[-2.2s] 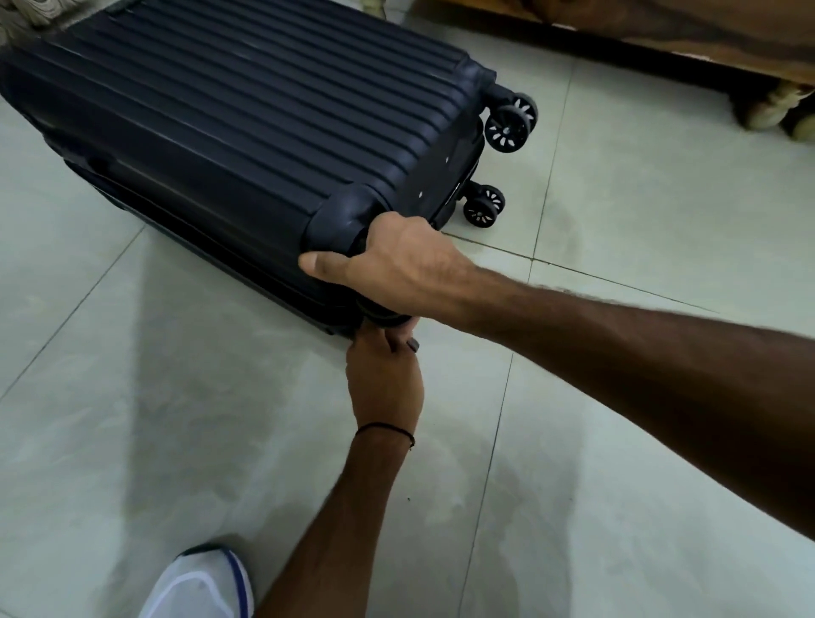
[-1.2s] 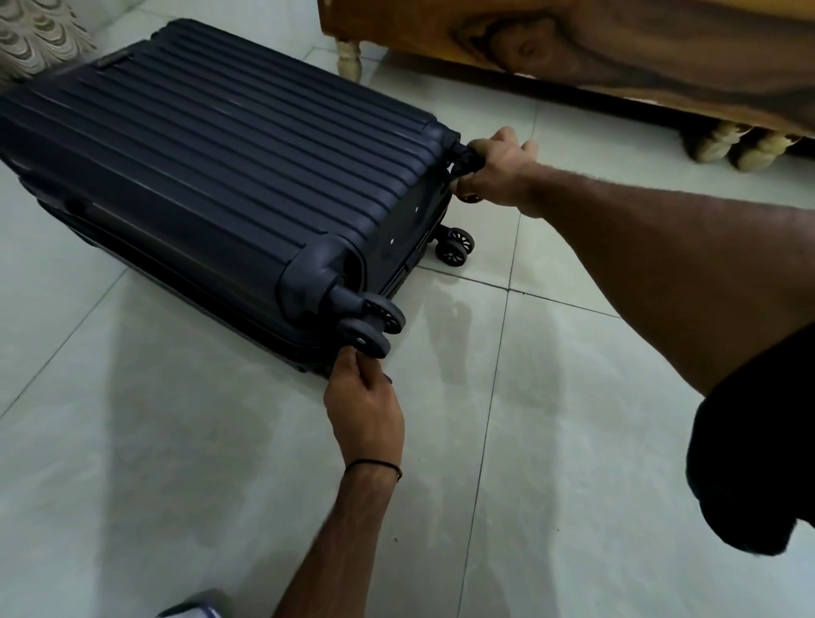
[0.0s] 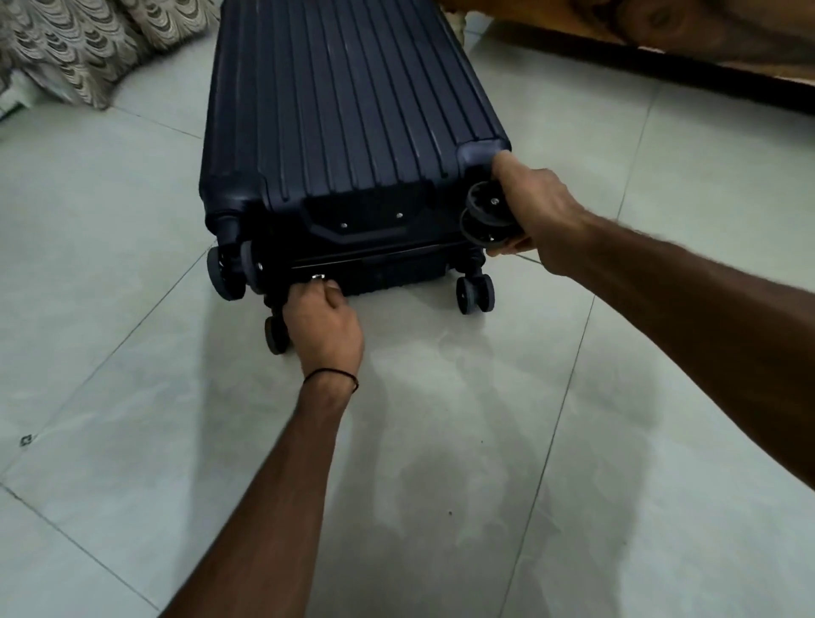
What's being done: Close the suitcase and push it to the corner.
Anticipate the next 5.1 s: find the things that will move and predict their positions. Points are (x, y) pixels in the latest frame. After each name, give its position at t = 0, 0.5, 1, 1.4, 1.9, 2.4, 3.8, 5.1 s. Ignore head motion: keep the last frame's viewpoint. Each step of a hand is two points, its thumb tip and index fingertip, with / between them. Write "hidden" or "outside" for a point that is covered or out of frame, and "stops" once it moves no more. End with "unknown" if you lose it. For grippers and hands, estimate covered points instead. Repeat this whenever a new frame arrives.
black ribbed hard-shell suitcase: (350, 134) (357, 138) (359, 127) (446, 121) (491, 130) (600, 138) outside outside
left hand: (318, 284)/(329, 297) (342, 285)/(358, 302) (240, 237)/(252, 253) (538, 268)/(539, 285) (349, 182)/(344, 187) (394, 124)/(394, 147) (673, 250)/(653, 215) (635, 335)/(596, 291)
right hand: (495, 163)/(483, 196) (501, 178)/(496, 209) (505, 193)/(517, 210) (461, 127)/(474, 101) (589, 210)/(576, 149) (591, 205)/(601, 152) (641, 199)/(681, 197) (592, 204)/(587, 225)

